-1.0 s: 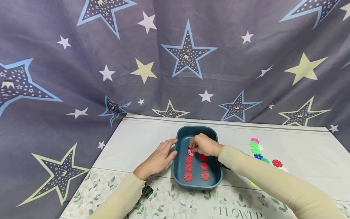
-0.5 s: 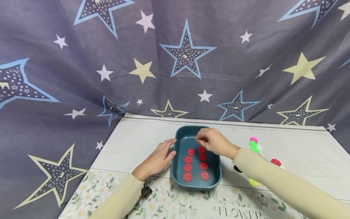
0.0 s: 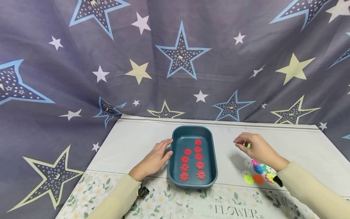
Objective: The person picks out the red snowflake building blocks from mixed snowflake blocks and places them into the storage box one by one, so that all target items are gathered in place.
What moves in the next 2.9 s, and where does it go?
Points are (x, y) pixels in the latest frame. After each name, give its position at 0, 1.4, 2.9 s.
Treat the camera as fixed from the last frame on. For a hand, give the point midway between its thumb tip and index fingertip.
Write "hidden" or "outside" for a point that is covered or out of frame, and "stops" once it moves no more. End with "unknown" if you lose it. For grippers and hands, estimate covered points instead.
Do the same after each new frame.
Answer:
red snowflake block: hidden (265, 157) (191, 141)
right hand: (231, 144) (260, 157) (188, 140)

